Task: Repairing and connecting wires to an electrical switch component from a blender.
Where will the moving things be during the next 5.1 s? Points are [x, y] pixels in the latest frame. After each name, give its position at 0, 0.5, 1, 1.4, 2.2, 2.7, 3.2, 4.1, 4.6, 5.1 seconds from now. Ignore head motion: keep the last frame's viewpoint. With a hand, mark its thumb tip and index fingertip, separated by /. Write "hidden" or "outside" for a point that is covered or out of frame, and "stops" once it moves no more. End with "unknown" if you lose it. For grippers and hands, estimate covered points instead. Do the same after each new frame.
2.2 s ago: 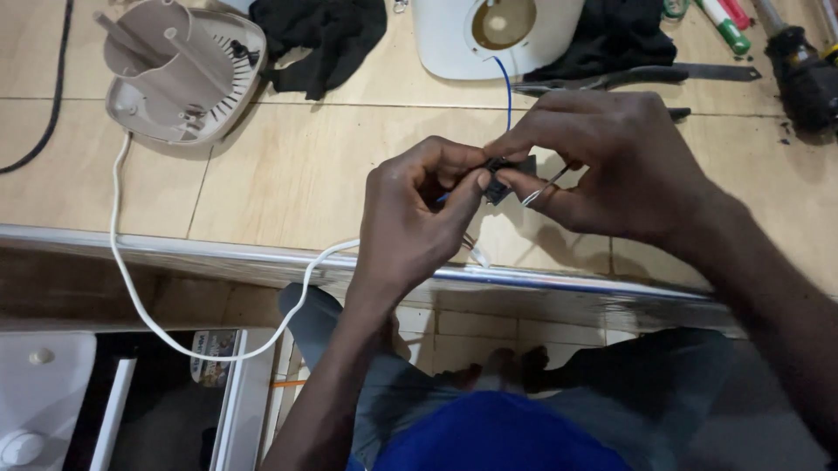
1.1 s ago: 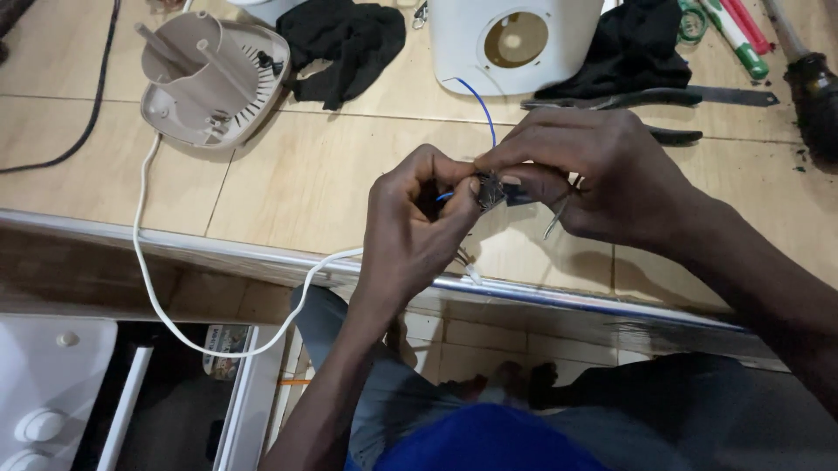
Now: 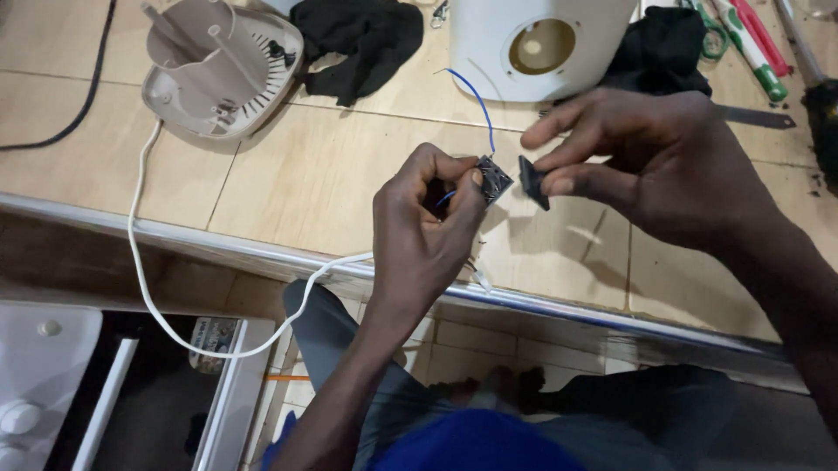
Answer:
black switch body with blue wires: [494, 179] [484, 179] [486, 179] [481, 181] [494, 189] [493, 190] [503, 185] [493, 187] [501, 200] [505, 193]
black square switch cover: [533, 182] [534, 173] [524, 168] [495, 178] [503, 186] [505, 184] [517, 179] [504, 185] [519, 189] [518, 187]
thin metal tool: [615, 175] [633, 152] [629, 128] [601, 141] [552, 165] [542, 151] [553, 140] [547, 158] [550, 150] [556, 146]
white power cord: [174, 336] [161, 348] [161, 343] [163, 346] [172, 349] [187, 352] [191, 354] [188, 351] [178, 354] [182, 355]
left hand: [477, 175]/[476, 187] [467, 178]/[470, 184] [468, 177]/[471, 184] [470, 176]/[468, 193] [486, 169]/[493, 179] [518, 218]/[488, 183] [522, 211]/[491, 181] [514, 211]/[494, 184] [504, 188]/[500, 204] [514, 177]/[508, 190]
right hand: [548, 186]/[551, 173] [552, 170]/[540, 157] [535, 176]/[539, 150] [510, 187]/[515, 168] [509, 187]/[501, 171] [509, 178]/[505, 162] [520, 170]/[512, 161] [506, 181]/[505, 165] [513, 175]/[511, 165] [511, 179]/[503, 175]

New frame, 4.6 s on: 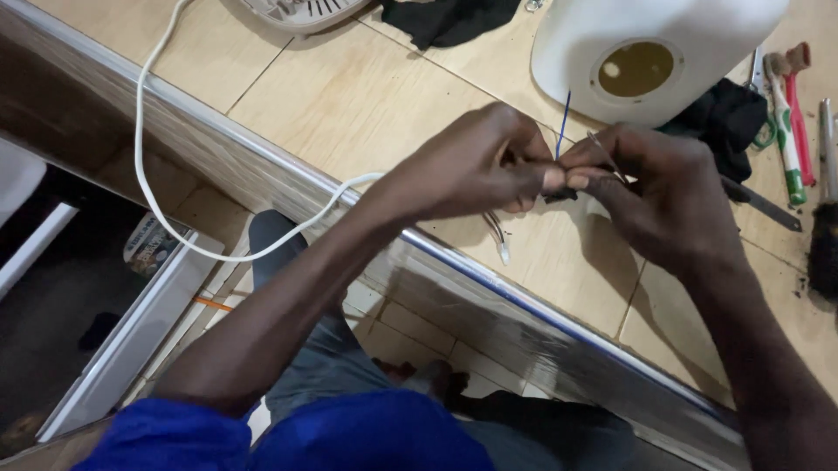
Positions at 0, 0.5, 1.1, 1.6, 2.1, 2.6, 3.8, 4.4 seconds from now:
black switch body with blue wires: [555, 195] [557, 190] [559, 190] [562, 196] [560, 201] [561, 174] [563, 163] [559, 174]
black square switch cover: [567, 192] [570, 189] [575, 189] [574, 196] [573, 198] [580, 168] [580, 156] [579, 170]
thin metal tool: [614, 166] [624, 163] [632, 156] [641, 154] [641, 158] [656, 164] [660, 160] [655, 166]
white power cord: [168, 228] [173, 230] [166, 215] [167, 214] [166, 213] [168, 212] [173, 203] [174, 207]
left hand: [567, 183]/[549, 199] [576, 177]/[557, 189] [572, 178]/[570, 185] [565, 186]/[564, 174] [572, 188]/[575, 181] [563, 161]/[561, 154] [565, 152]/[560, 144] [568, 163]/[560, 151]
right hand: [568, 176]/[569, 167] [567, 179]/[561, 173] [574, 170]/[579, 164] [575, 180]/[576, 165] [576, 184]/[578, 168] [580, 205]/[579, 146] [561, 193]/[595, 144] [578, 190]/[589, 157]

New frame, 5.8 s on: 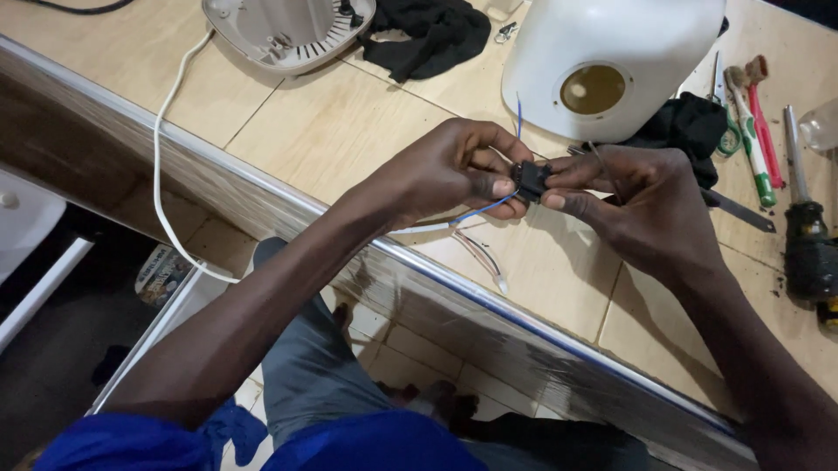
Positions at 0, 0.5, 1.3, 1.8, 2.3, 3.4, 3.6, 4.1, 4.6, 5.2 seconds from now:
black square switch cover: [534, 181] [538, 175] [541, 172] [537, 170] [539, 168] [544, 168] [544, 169] [536, 168] [537, 172] [546, 166]
thin metal tool: [609, 177] [597, 177] [613, 174] [616, 178] [609, 171] [625, 169] [618, 168] [609, 170] [617, 175] [624, 170]
white power cord: [170, 235] [172, 235] [177, 244] [171, 239] [170, 236] [173, 239] [176, 239] [174, 246] [181, 249] [177, 237]
left hand: [512, 190]/[528, 168] [513, 187]/[518, 164] [512, 186]/[519, 165] [506, 192]/[520, 160] [518, 179]/[518, 162] [507, 181]/[522, 153] [510, 182]/[504, 148] [514, 171]/[512, 156] [522, 162]/[524, 157] [537, 197]/[544, 163]
right hand: [545, 201]/[549, 187] [553, 193]/[575, 195] [555, 188]/[560, 170] [548, 188]/[559, 180] [549, 186]/[558, 179] [560, 188]/[568, 147] [557, 188]/[546, 155] [545, 193]/[545, 153] [549, 187]/[555, 163] [553, 175]/[562, 159]

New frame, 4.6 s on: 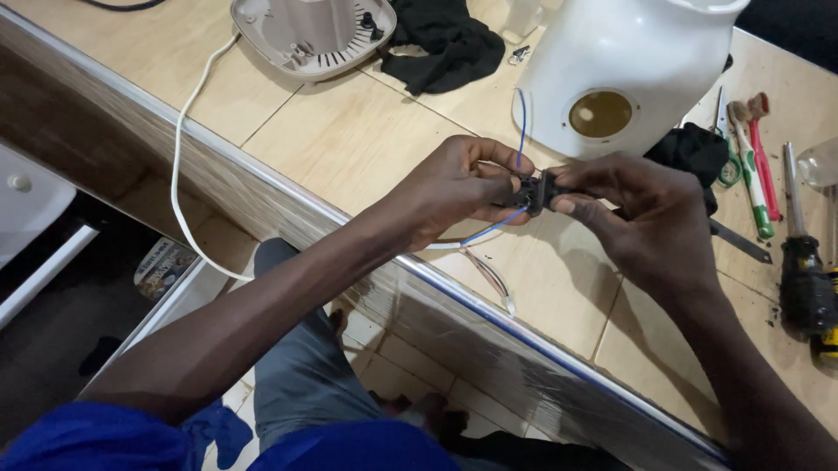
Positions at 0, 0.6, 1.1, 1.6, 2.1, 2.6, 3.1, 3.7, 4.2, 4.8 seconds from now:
black switch body with blue wires: [528, 194] [536, 186] [539, 188] [551, 182] stops
black square switch cover: [543, 191] [552, 186] [560, 185] [569, 186] [565, 184] [563, 187] [569, 190] stops
thin metal tool: [621, 199] [627, 194] [634, 192] [636, 188] [634, 188] [634, 193] stops
white power cord: [191, 243] [190, 231] [194, 238] [205, 246] [207, 244] [207, 240] [209, 237] [211, 234] [213, 233] [206, 241]
left hand: [529, 180]/[530, 176] [542, 215]/[550, 183] [540, 208]/[559, 182] [537, 192]/[536, 175] [509, 190]/[523, 186] [505, 180]/[535, 158] [515, 194]/[534, 184] [531, 177]/[536, 163] [538, 186]/[524, 190] [530, 187]/[540, 160]
right hand: [554, 206]/[561, 183] [559, 194]/[569, 180] [570, 195]/[579, 183] [575, 190]/[587, 187] [572, 188]/[582, 186] [571, 193]/[581, 189] [578, 193]/[583, 186] [575, 196]/[581, 190] [576, 197]/[583, 191] [581, 197]/[581, 183]

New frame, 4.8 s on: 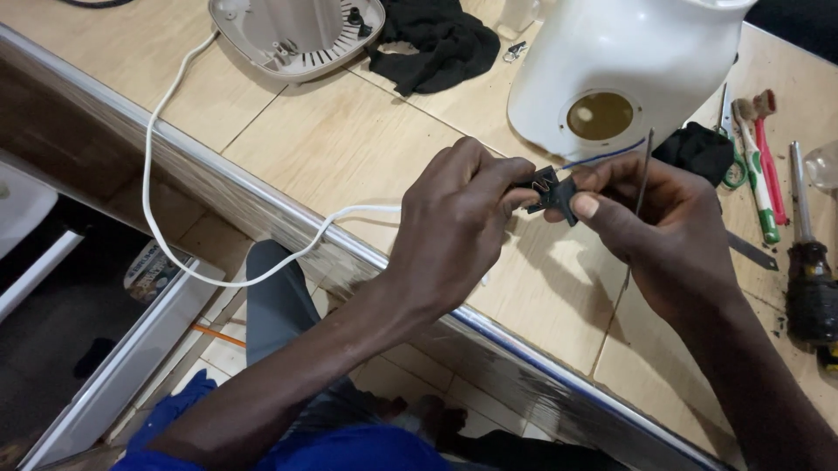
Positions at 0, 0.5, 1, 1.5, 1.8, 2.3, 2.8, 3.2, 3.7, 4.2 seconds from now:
black switch body with blue wires: [545, 186] [539, 189] [540, 190] [535, 194] [528, 190] [531, 184] [538, 184] [539, 191] stops
black square switch cover: [564, 200] [566, 201] [564, 203] [557, 205] [558, 201] [544, 193] [555, 189] [552, 190] [555, 185] [559, 193]
white power cord: [172, 258] [169, 259] [168, 261] [162, 262] [157, 263] [169, 260] [176, 250] [180, 252] [181, 251] [188, 247]
left hand: [524, 193]/[534, 165] [522, 190]/[530, 170] [525, 192]/[526, 176] [519, 193]/[496, 206] [514, 184]/[501, 197] [527, 176]/[516, 187] [533, 190]/[523, 189] [535, 211]/[552, 164] [534, 216]/[552, 168] [532, 219]/[551, 170]
right hand: [578, 205]/[578, 189] [579, 202]/[582, 200] [575, 206]/[578, 203] [568, 208]/[569, 205] [570, 204]/[569, 201] [549, 203]/[558, 184] [561, 195]/[574, 185] [560, 204]/[572, 183] [548, 213]/[566, 187] [551, 216]/[568, 168]

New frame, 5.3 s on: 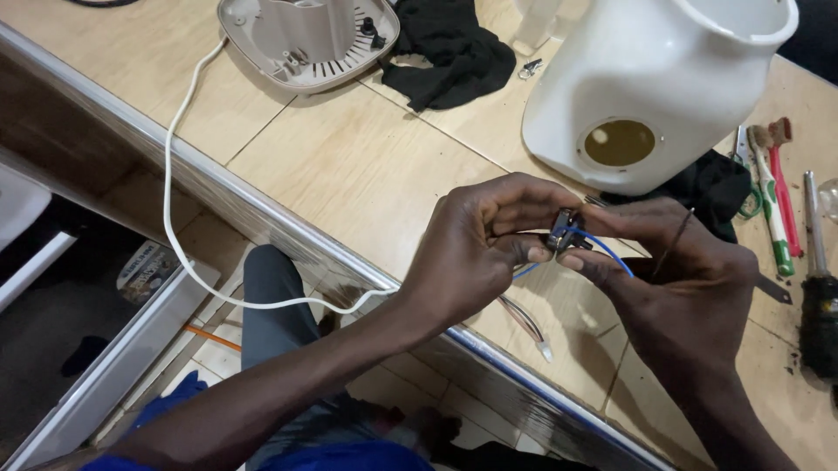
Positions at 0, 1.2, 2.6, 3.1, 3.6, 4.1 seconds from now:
black switch body with blue wires: [563, 232] [558, 242] [573, 234] [554, 242] [551, 242] [547, 241]
black square switch cover: [575, 234] [570, 247] [584, 235] [564, 243] [561, 242] [557, 240]
thin metal tool: [668, 249] [628, 271] [624, 259] [636, 260] [629, 261] [619, 253]
left hand: [531, 256]/[577, 209] [521, 257]/[578, 219] [582, 222]/[600, 232] [566, 213]/[580, 237] [556, 208]/[562, 231] [553, 206]/[568, 241]
right hand: [567, 253]/[596, 216] [561, 253]/[582, 227] [552, 250]/[586, 224] [584, 247]/[580, 229] [580, 255]/[578, 248] [568, 264]/[575, 254]

